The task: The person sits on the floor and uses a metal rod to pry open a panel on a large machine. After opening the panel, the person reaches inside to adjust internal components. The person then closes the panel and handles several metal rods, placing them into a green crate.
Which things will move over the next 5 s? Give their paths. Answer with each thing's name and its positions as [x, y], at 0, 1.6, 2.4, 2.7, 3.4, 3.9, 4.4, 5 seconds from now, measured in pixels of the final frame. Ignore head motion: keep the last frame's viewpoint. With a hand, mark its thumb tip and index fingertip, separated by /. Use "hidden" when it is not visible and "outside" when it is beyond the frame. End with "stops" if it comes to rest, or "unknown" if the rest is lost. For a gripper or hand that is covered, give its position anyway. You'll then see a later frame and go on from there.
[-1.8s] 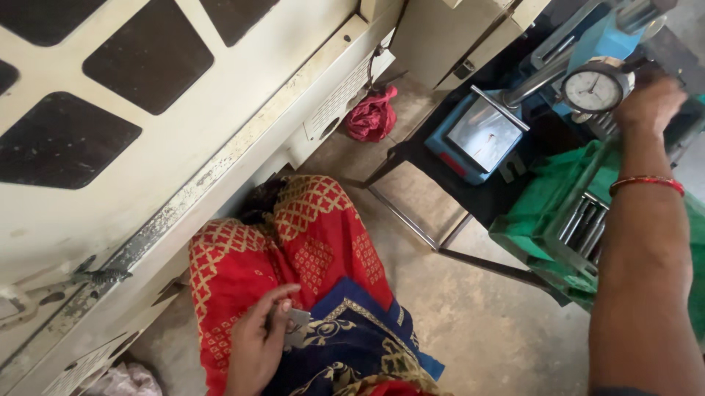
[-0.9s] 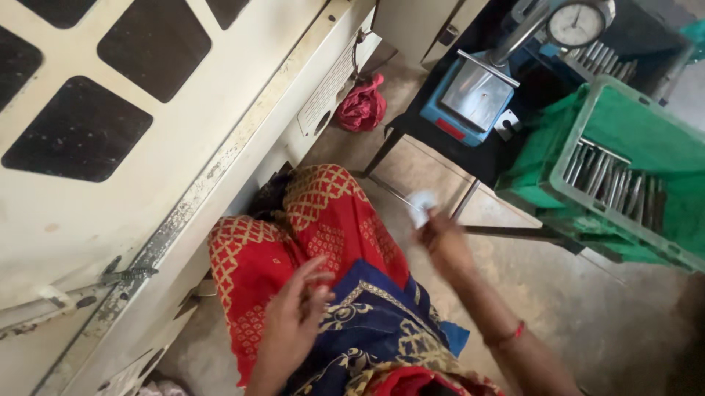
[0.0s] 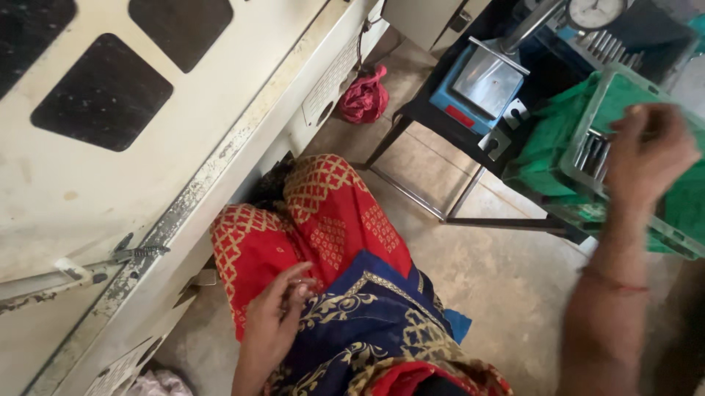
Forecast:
steel rod: hidden hidden [206, 378] outside [185, 388] [275, 332] [231, 353] outside
steel rod: hidden hidden [227, 394] outside outside [238, 394] outside outside
left hand: [305, 286]/[306, 263] [312, 290]/[347, 268] [186, 379]/[189, 365] outside/[164, 386] outside/[192, 376] outside/[230, 361] outside/[213, 386] unknown
right hand: [636, 127]/[628, 133] [412, 262]/[392, 250] [264, 384]/[238, 378] outside [231, 395]/[215, 381] [275, 369]/[266, 361] [203, 359]/[191, 357] outside

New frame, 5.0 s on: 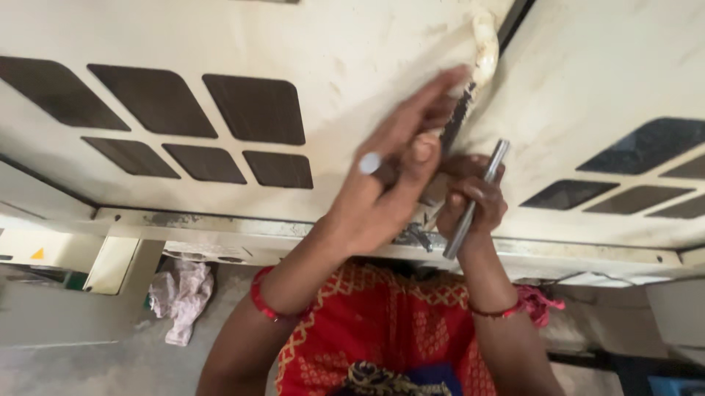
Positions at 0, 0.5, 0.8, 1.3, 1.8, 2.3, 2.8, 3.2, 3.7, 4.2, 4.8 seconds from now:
steel rod: [476, 199] [458, 217] [455, 221] [456, 224] [456, 226] [456, 224] [450, 220] [450, 221] [449, 225] [448, 220] [448, 219]
steel rod: [381, 169] [394, 183] [397, 189] [407, 194] [411, 195] [413, 193] [406, 190] stops
left hand: [421, 153]/[449, 88] [427, 170]/[475, 130] [439, 177]/[472, 122] [454, 177]/[468, 121] [460, 178]/[470, 125] [459, 175]/[470, 124] [451, 170]/[464, 123] stops
right hand: [446, 193]/[452, 184] [423, 197]/[431, 200] [417, 201]/[425, 196] [421, 205]/[431, 195] [425, 204]/[432, 200] [446, 203]/[448, 184] [417, 198]/[425, 195] [417, 196]/[422, 194] [435, 201]/[442, 186] [415, 195]/[422, 195] [414, 194]/[421, 191]

